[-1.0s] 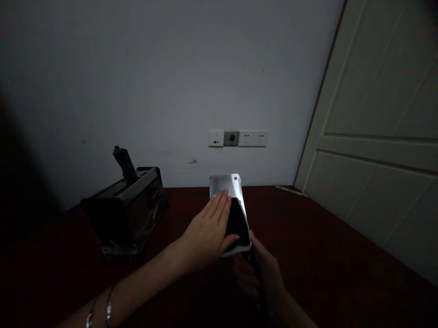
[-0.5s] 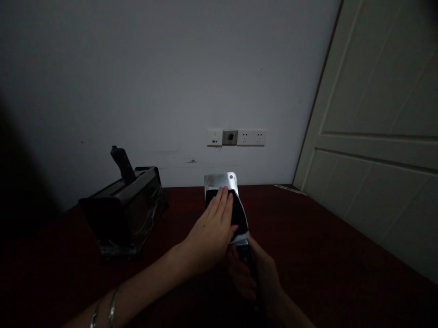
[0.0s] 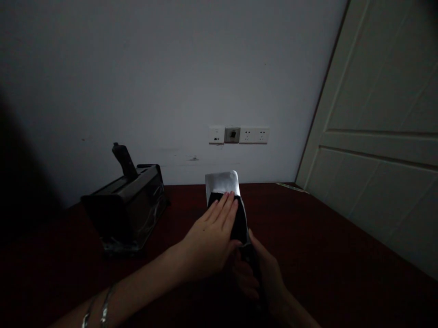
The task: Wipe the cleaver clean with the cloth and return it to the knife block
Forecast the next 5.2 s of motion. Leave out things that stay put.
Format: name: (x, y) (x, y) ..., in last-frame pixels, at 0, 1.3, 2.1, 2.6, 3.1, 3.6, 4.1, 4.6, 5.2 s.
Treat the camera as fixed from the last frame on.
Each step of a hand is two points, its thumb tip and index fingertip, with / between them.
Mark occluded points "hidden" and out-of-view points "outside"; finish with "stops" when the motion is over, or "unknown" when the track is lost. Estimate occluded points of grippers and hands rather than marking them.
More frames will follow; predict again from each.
steel cleaver with black handle: (230, 228) (224, 230) (228, 232) (228, 234) (227, 235) (227, 235) (226, 236) (225, 237) (222, 238)
black and grey cloth: (229, 217) (224, 217) (213, 203) (211, 204) (220, 218) (216, 209) (222, 214) (226, 216) (220, 195)
left hand: (235, 235)/(238, 199) (231, 240)/(234, 204) (220, 221)/(220, 194) (217, 226)/(220, 196) (224, 242)/(229, 205) (222, 233)/(225, 198) (230, 238)/(233, 201) (233, 241)/(237, 204) (231, 213)/(228, 183)
right hand: (246, 229)/(236, 258) (241, 234)/(232, 261) (243, 236)/(240, 259) (243, 239)/(241, 264) (244, 241)/(239, 267) (243, 240)/(239, 266) (242, 239)/(237, 266) (240, 240)/(237, 268) (239, 243)/(235, 270)

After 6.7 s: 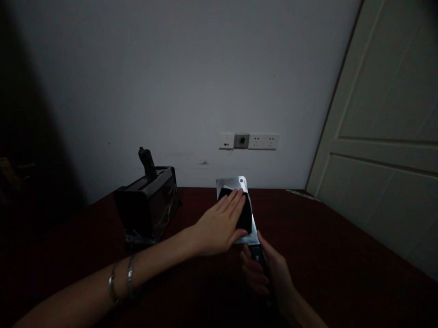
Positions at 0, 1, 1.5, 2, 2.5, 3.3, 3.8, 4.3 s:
black and grey cloth: (237, 210) (227, 188) (238, 199) (235, 192) (231, 201) (227, 203) (227, 193) (208, 176)
left hand: (245, 230)/(246, 198) (237, 204)/(235, 177) (248, 220)/(246, 189) (247, 210)/(243, 182) (241, 218)/(240, 189) (237, 223)/(235, 194) (237, 211)/(235, 186) (213, 177)/(214, 182)

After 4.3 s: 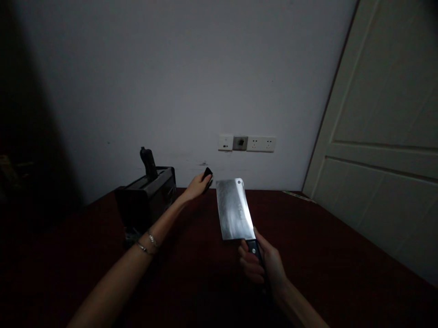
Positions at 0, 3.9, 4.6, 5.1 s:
steel cleaver with black handle: (237, 223) (208, 206) (207, 209) (212, 215)
black and grey cloth: (207, 176) hidden (231, 216) (246, 185)
left hand: (212, 177)/(213, 181) (199, 211)/(203, 232) (199, 215)/(201, 239) (203, 219)/(204, 244)

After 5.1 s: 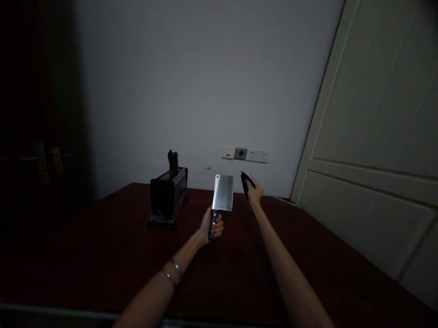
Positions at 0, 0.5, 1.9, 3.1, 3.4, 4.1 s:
black and grey cloth: (246, 183) (220, 196) (223, 177) (220, 189) (225, 177) (229, 178)
right hand: (247, 180)/(249, 176) (220, 207)/(213, 198) (219, 185)/(214, 177) (216, 198)/(210, 191) (220, 182)/(216, 175) (226, 180)/(222, 174)

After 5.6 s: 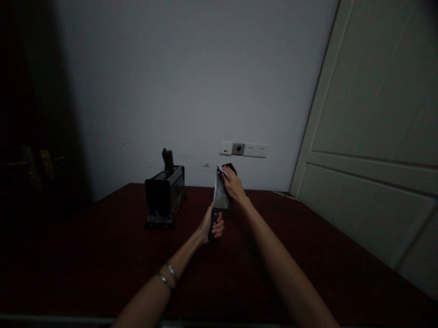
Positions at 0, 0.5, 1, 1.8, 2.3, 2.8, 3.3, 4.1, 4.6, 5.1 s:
steel cleaver with black handle: (220, 198) (218, 196) (219, 195) (216, 191) (215, 190) (219, 192) (219, 193) (223, 194) stops
black and grey cloth: (228, 173) (223, 180) (224, 180) (215, 196) (221, 199) (218, 196) (224, 192) (225, 196) stops
left hand: (214, 203)/(217, 221) (211, 202)/(215, 219) (212, 201)/(215, 218) (207, 199)/(211, 217) (208, 199)/(211, 215) (210, 200)/(213, 217) (216, 207)/(214, 217) (224, 220)/(218, 218) stops
right hand: (220, 176)/(219, 167) (218, 190)/(215, 180) (218, 192)/(216, 179) (212, 210)/(206, 196) (220, 213)/(213, 199) (219, 209)/(210, 199) (221, 195)/(217, 198) (216, 203)/(216, 199) (216, 205)/(217, 198) (218, 204)/(219, 199)

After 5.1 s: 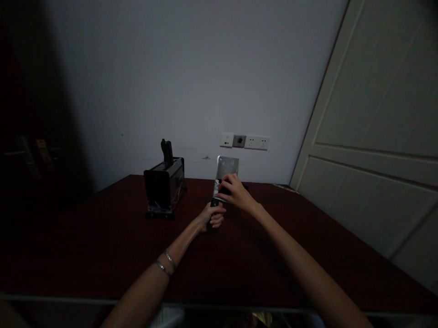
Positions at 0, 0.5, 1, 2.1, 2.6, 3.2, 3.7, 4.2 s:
black and grey cloth: (224, 189) (220, 190) (222, 190) (230, 186) (232, 186) (234, 190) (235, 184) (226, 188)
left hand: (226, 211)/(220, 209) (226, 211)/(219, 212) (228, 211)/(220, 210) (219, 199)/(225, 208) (226, 202)/(224, 207) (232, 206)/(225, 206) stops
right hand: (217, 195)/(218, 190) (212, 194)/(215, 188) (215, 194)/(216, 189) (227, 186)/(228, 179) (231, 184)/(232, 178) (233, 185)/(236, 181) (234, 187)/(234, 176) (226, 198)/(223, 189)

